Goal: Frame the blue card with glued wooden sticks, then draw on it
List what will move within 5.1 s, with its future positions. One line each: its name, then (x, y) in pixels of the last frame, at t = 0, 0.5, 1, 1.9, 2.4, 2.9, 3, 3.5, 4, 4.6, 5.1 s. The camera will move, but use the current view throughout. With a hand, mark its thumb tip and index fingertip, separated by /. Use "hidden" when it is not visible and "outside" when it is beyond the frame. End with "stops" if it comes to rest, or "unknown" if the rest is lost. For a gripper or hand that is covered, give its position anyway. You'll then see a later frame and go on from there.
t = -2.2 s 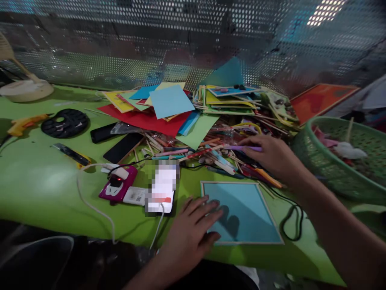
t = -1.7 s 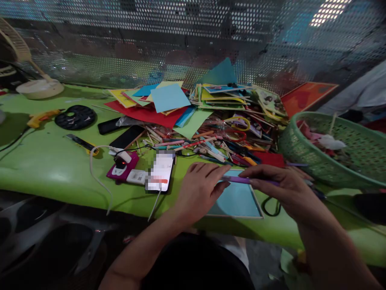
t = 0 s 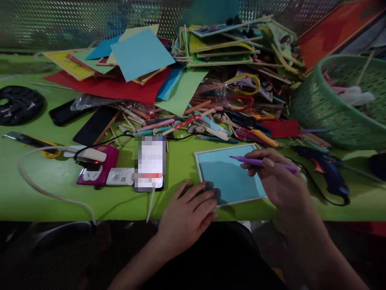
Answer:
purple pen: (264, 164) (245, 165) (246, 163) (240, 163) (239, 163) (239, 163) (239, 163) (241, 163) (243, 162) (244, 160) (243, 158)
left hand: (212, 210)/(217, 204) (213, 210)/(216, 205) (227, 220)/(226, 213) stops
right hand: (260, 159)/(251, 157) (236, 163)/(234, 161) (235, 161)/(234, 161) (227, 161)/(232, 163) (226, 161)/(231, 163) (226, 161)/(230, 164) (225, 161)/(231, 165) (227, 161)/(233, 166) (228, 159)/(234, 163) (231, 156)/(236, 160) (230, 155)/(235, 157)

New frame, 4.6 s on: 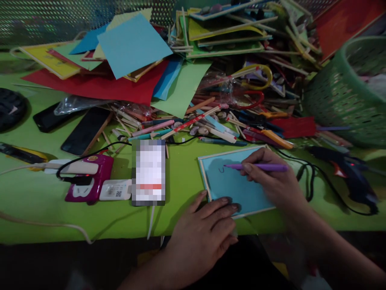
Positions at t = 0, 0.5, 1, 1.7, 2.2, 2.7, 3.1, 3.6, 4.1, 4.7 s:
purple pen: (256, 168) (255, 165) (253, 165) (257, 165) (257, 163) (261, 167) (260, 167) (264, 167) (265, 165) (260, 168)
right hand: (241, 163)/(246, 166) (240, 162)/(245, 163) (239, 163)/(243, 165) (242, 163)/(247, 166) (243, 159)/(248, 163) (245, 163)/(250, 167) (244, 163)/(250, 168) (248, 163)/(255, 168) (247, 160)/(253, 165) (244, 162)/(250, 168)

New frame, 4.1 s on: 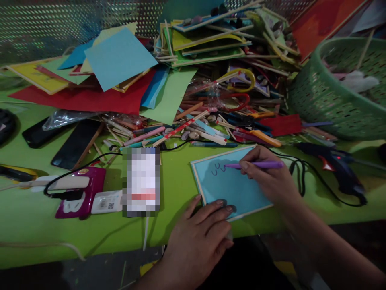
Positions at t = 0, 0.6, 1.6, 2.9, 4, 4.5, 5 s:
purple pen: (255, 165) (251, 168) (251, 163) (247, 167) stops
right hand: (238, 161)/(244, 166) (234, 165)/(241, 169) (236, 161)/(241, 159) (233, 166)/(240, 165) stops

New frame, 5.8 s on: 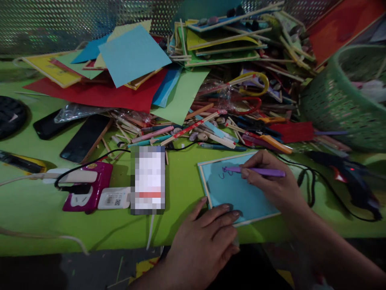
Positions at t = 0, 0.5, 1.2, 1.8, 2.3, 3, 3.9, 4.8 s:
purple pen: (256, 171) (257, 176) (255, 176) (255, 179) (253, 177) (253, 177) (265, 172) (263, 174)
right hand: (240, 168)/(247, 170) (241, 174)/(248, 175) (238, 174)/(245, 176) (237, 178)/(245, 179) (236, 175)/(243, 176) (237, 176)/(244, 177) (249, 168)/(257, 172) (247, 171)/(254, 175)

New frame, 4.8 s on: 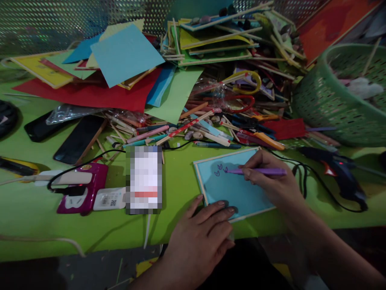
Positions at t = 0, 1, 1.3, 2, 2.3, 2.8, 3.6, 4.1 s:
purple pen: (257, 171) (256, 170) (256, 170) (250, 168) (248, 168) (247, 167) (249, 167) (251, 166)
right hand: (242, 168)/(249, 172) (242, 167)/(249, 171) (241, 168)/(248, 171) (234, 166)/(242, 167) (233, 166)/(242, 167) (232, 165)/(242, 166) (234, 165)/(244, 166) (235, 163)/(245, 165)

